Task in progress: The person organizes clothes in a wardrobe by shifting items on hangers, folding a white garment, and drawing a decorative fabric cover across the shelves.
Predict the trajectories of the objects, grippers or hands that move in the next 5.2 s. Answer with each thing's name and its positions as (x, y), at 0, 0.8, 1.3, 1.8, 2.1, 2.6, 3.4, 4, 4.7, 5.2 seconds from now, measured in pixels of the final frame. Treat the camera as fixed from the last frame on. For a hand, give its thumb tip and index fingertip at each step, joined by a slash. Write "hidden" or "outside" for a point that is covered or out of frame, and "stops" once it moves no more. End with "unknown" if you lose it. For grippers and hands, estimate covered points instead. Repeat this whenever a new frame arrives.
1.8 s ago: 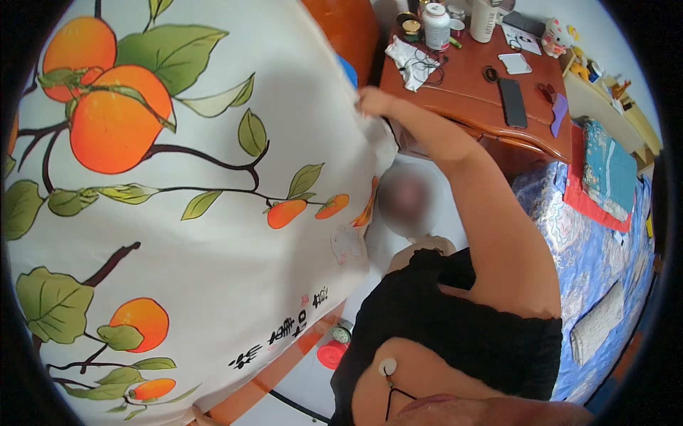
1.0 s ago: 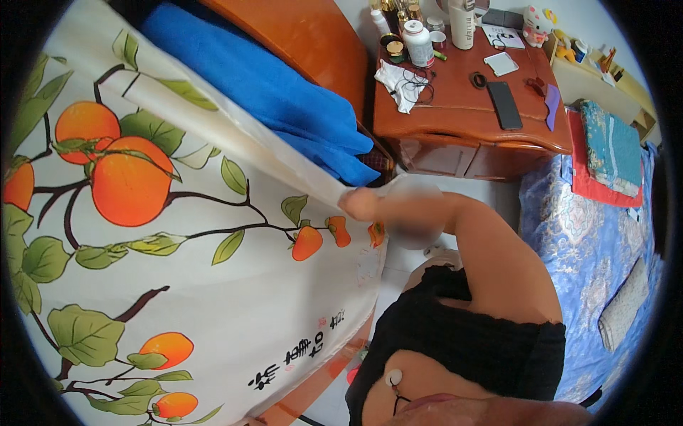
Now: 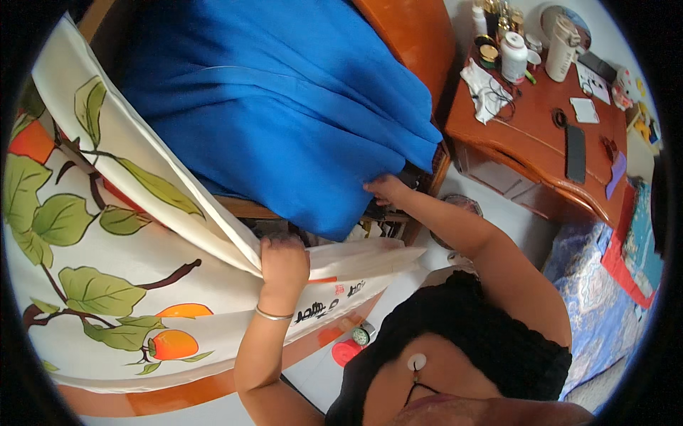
white curtain with persimmon print: (155, 277) (159, 263) (164, 257) (127, 277) (104, 297) (75, 288) (46, 253) (33, 243) (35, 249) (32, 255)
blue cloth cover: (283, 112) (330, 27) (324, 33) (295, 62) (268, 85) (224, 55) (235, 69) (239, 69) (248, 72) (253, 80)
left hand: (307, 253)/(293, 250) (277, 250)/(265, 249) (282, 247)/(271, 245) (266, 256)/(243, 244) (192, 246)/(158, 240) (108, 220)/(73, 201) (111, 236)/(69, 216) (114, 235)/(72, 204) (118, 237)/(73, 199) (102, 259)/(68, 227)
right hand: (363, 187)/(367, 190) outside outside outside/(425, 6) (450, 118)/(456, 112) (165, 152)/(170, 135) (135, 171)/(143, 157) (149, 188)/(158, 179) (148, 166)/(159, 170) (252, 181)/(256, 185)

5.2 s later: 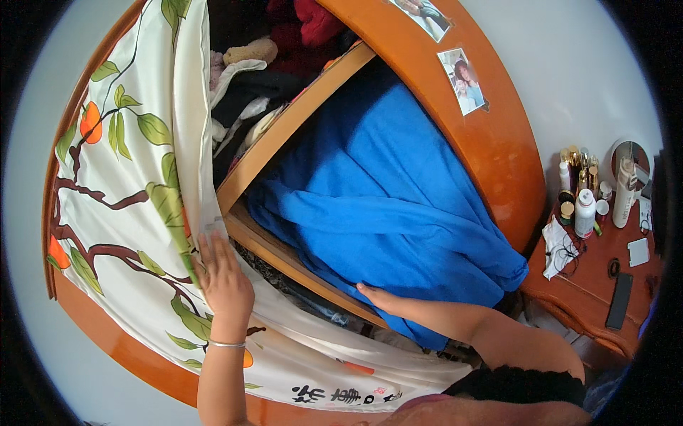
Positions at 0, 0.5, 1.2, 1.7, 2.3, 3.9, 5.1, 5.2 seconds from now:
white curtain with persimmon print: (155, 218) (130, 238) (105, 257) (167, 263) (222, 264) outside stops
left hand: (235, 274)/(223, 240) (176, 270)/(158, 239) (126, 293)/(115, 281) (142, 233)/(137, 211) (175, 125)/(187, 107) outside outside outside
right hand: (357, 283)/(357, 287) (355, 292)/(349, 295) (370, 295)/(369, 298) (374, 306)/(371, 304) (441, 311)/(428, 309) (411, 409)/(408, 405) outside outside

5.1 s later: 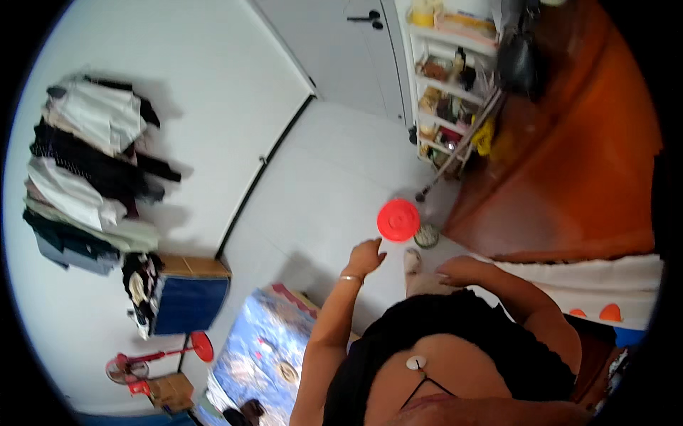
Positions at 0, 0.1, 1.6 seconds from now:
left hand: (385, 259)/(378, 247) (381, 252)/(375, 243) (383, 32)/(380, 37)
right hand: (449, 283)/(450, 276) (439, 276)/(439, 270) (364, 125)/(373, 126)

